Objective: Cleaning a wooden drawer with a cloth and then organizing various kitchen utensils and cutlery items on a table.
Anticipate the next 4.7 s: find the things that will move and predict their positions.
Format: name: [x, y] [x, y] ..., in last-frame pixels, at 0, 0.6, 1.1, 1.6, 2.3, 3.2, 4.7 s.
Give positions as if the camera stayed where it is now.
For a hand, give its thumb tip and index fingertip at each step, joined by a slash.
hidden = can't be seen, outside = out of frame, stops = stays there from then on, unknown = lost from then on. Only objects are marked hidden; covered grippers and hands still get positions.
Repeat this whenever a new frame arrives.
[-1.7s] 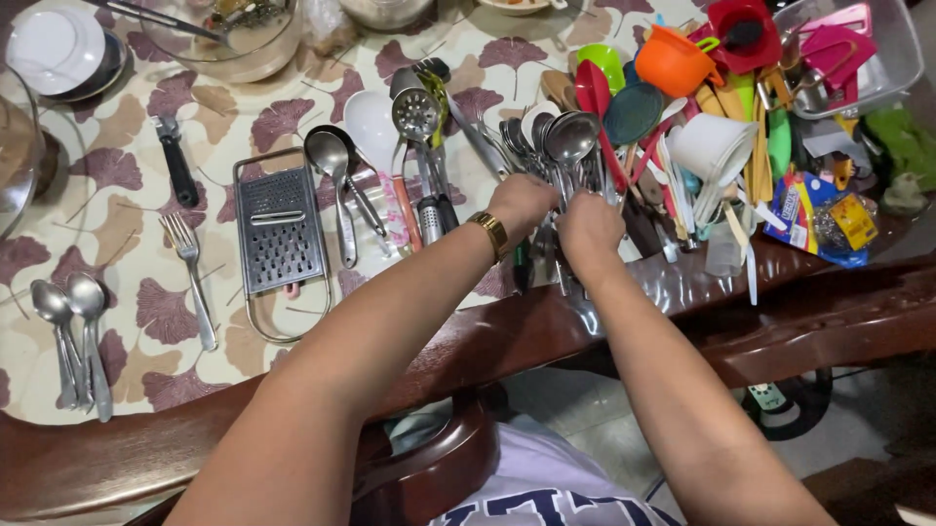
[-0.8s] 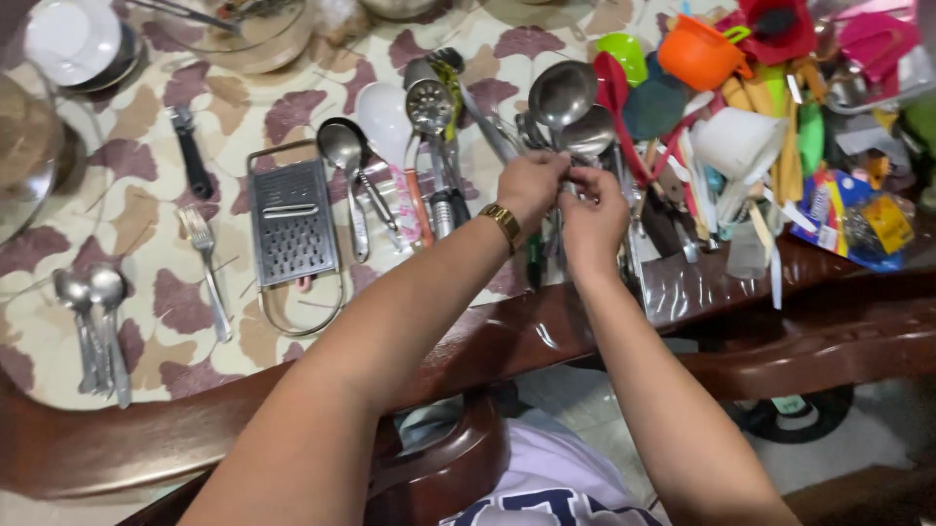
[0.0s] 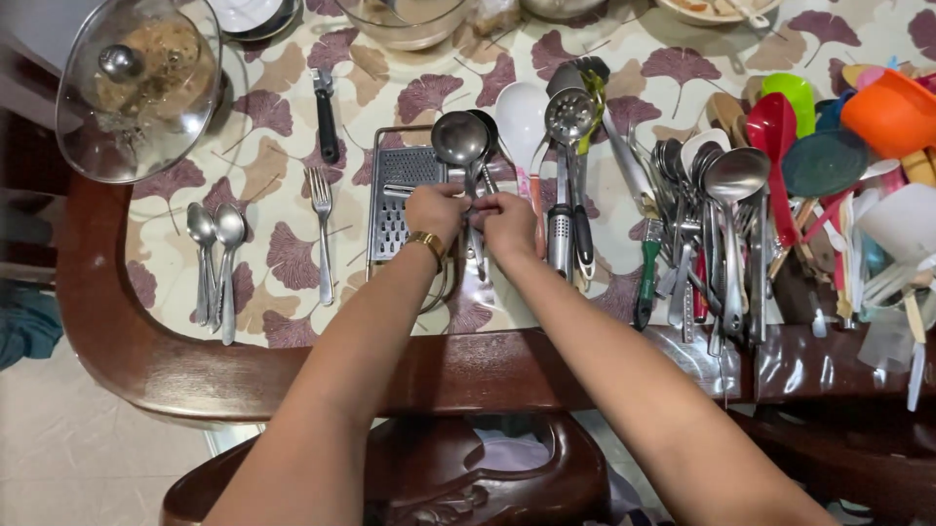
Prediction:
deep steel ladle: [733, 215] [733, 215] [733, 215] [719, 188] [563, 163] [561, 159] [544, 160]
cream-handled fork: hidden hidden hidden hidden [731, 250] [731, 250] [692, 222]
left hand: [467, 201]/[460, 190] [518, 184]/[525, 175] [693, 230]/[705, 228] [713, 203]/[707, 217] [551, 187]/[548, 176] [568, 199]/[567, 198] [619, 183]/[621, 182]
right hand: [479, 218]/[476, 204] [541, 184]/[541, 175] [764, 231]/[762, 233] [726, 219]/[744, 220] [562, 192]/[574, 179] [587, 205]/[598, 188] [665, 209]/[664, 207]

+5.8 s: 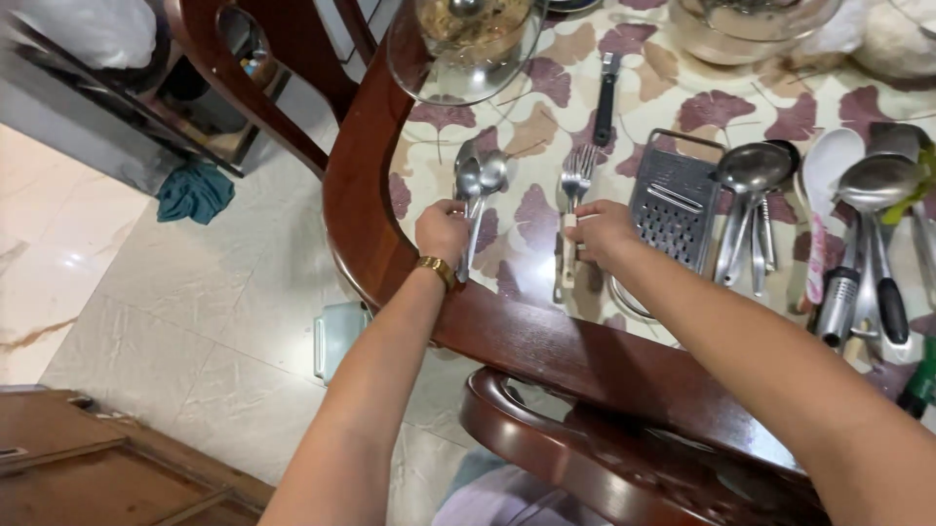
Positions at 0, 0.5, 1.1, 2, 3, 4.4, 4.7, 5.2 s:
steel tablespoon: [465, 205] [458, 181] hidden hidden hidden hidden hidden hidden
cream-handled fork: [570, 226] [565, 220] [556, 240] stops
large steel spoon: hidden hidden hidden outside [922, 263] [689, 207] [690, 213] [661, 182]
small steel ladle: hidden hidden hidden outside outside [709, 245] [706, 237] [678, 240]
left hand: [462, 221]/[462, 207] [477, 204]/[470, 189] [735, 240]/[732, 229] outside/[927, 329] [918, 280]/[900, 286] [688, 215]/[673, 215] [687, 220]/[674, 218] [654, 196]/[645, 205]
right hand: [566, 229]/[570, 214] [564, 224]/[579, 218] [745, 242]/[745, 243] [934, 368]/outside outside [703, 281]/[703, 275] [697, 275]/[693, 267] [665, 274]/[669, 268]

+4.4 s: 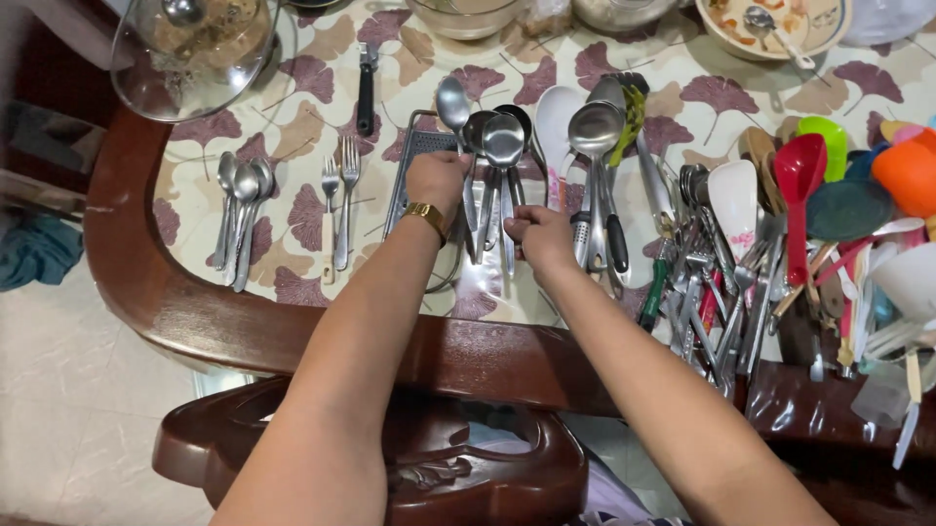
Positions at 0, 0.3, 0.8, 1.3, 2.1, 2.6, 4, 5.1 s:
large steel spoon: [462, 149] [465, 155] [422, 129] [364, 153] [361, 167] [368, 164] [169, 198] [169, 198]
small steel ladle: [505, 183] [501, 175] [477, 184] [424, 168] [461, 166] [427, 150] hidden [411, 161]
left hand: [471, 157]/[463, 160] [472, 162]/[465, 163] [432, 145]/[430, 155] [377, 165]/[377, 162] [376, 177]/[381, 174] [387, 176]/[392, 174] [354, 168]/[355, 156] [640, 210]/[636, 230]
right hand: [506, 220]/[511, 213] [502, 214]/[502, 208] [474, 220]/[481, 213] [426, 208]/[430, 204] [466, 202]/[473, 196] [427, 174]/[436, 170] [360, 156]/[362, 145] [632, 222]/[635, 218]

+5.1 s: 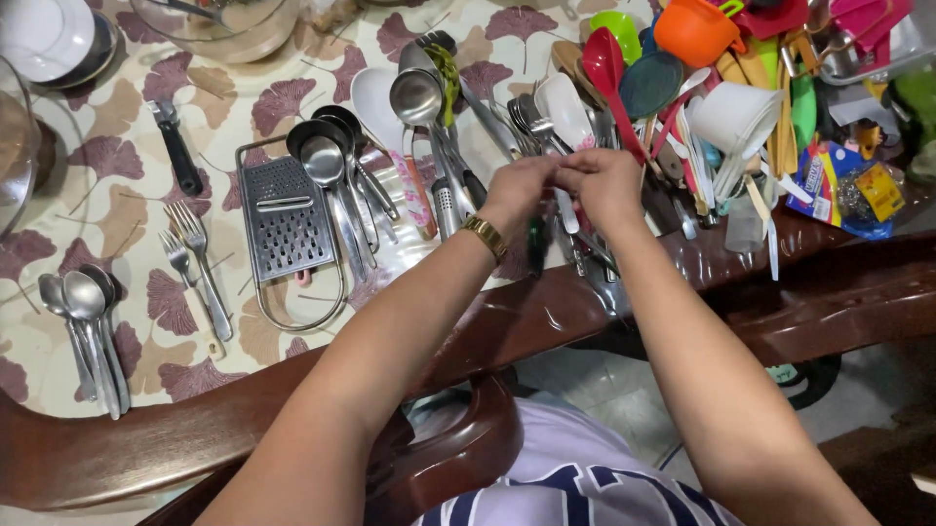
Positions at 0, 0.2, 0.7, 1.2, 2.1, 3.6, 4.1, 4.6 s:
steel fork: [553, 143] [523, 159] [484, 170] [332, 183] [164, 285] [204, 308] stops
steel fork: hidden hidden hidden [349, 176] [203, 268] [225, 296] stops
left hand: [560, 157]/[564, 177] [523, 160]/[535, 163] [491, 167]/[494, 166] [370, 179]/[375, 175] [210, 281]/[209, 272] [530, 195]/[533, 194] [552, 217]/[554, 213] [559, 252]/[555, 251]
right hand: [558, 172]/[559, 167] [560, 183]/[557, 174] [564, 194]/[575, 183] [378, 179]/[379, 173] [244, 261]/[232, 251] [567, 212]/[579, 201] [570, 198]/[578, 195] [585, 195]/[590, 195]

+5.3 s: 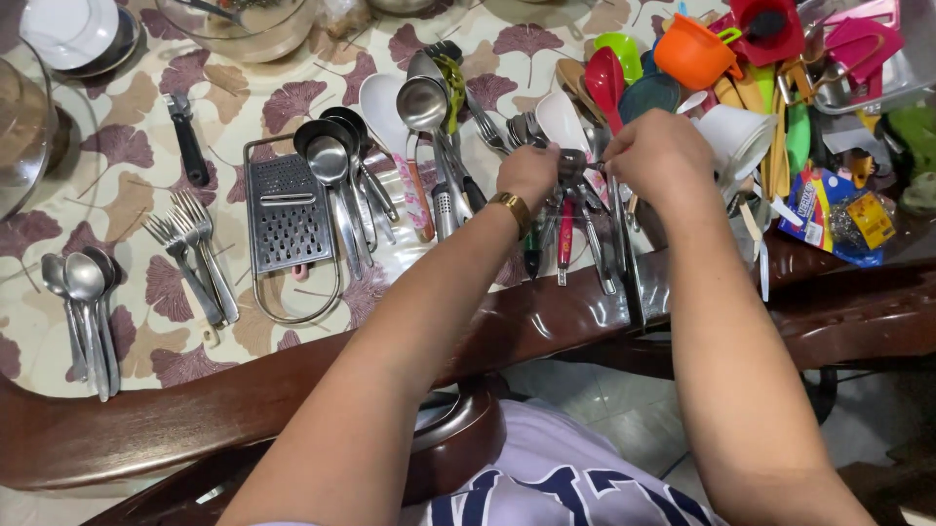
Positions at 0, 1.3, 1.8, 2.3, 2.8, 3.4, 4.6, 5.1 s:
small steel ladle: [338, 200] [338, 200] [338, 200] [333, 187] [358, 187] [264, 216] [212, 244] [212, 244]
steel dinner fork: hidden [217, 239] [214, 239] [235, 229] [235, 229] [235, 229] hidden hidden
steel dinner fork: [505, 152] [203, 241] [211, 236] [239, 256] [239, 256] [239, 256] hidden hidden
left hand: [556, 146]/[552, 163] [183, 256]/[191, 254] [209, 270]/[204, 242] [287, 221]/[302, 208] [357, 211]/[360, 211] [264, 233]/[269, 226] [361, 181]/[375, 180] [504, 168]/[508, 179]
right hand: [615, 169]/[611, 159] [232, 255]/[237, 264] [237, 264]/[239, 258] [337, 192]/[340, 190] [360, 211]/[374, 198] [282, 236]/[281, 229] [373, 189]/[371, 181] [568, 179]/[567, 186]

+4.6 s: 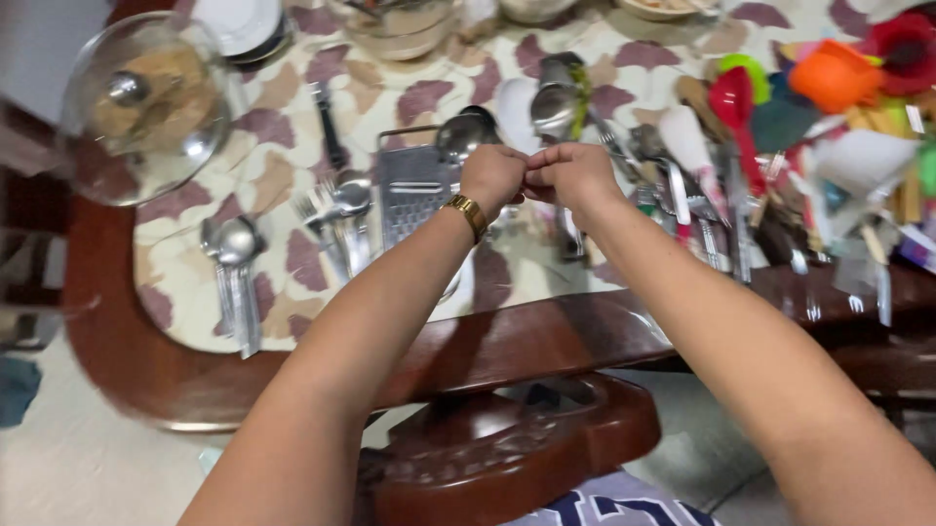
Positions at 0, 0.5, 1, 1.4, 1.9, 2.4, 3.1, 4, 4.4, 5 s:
steel table fork: hidden hidden hidden [636, 155] [616, 126] [390, 162] [311, 227] [325, 234] stops
steel table fork: hidden hidden [715, 165] [690, 148] [656, 125] [398, 153] [332, 212] [340, 225] stops
left hand: [523, 164]/[534, 165] [665, 166]/[664, 178] [682, 204]/[684, 189] [632, 177]/[635, 165] [619, 148]/[620, 136] [401, 169]/[400, 160] [332, 238]/[322, 231] [454, 170]/[450, 164] [619, 170]/[615, 166] [588, 146]/[592, 149]
right hand: [533, 174]/[532, 165] [733, 184]/[730, 191] [703, 188]/[709, 184] [669, 193]/[691, 185] [646, 162]/[648, 150] [416, 194]/[413, 182] [342, 252]/[349, 244] [456, 167]/[453, 159] [637, 163]/[635, 154] [653, 175]/[645, 167]

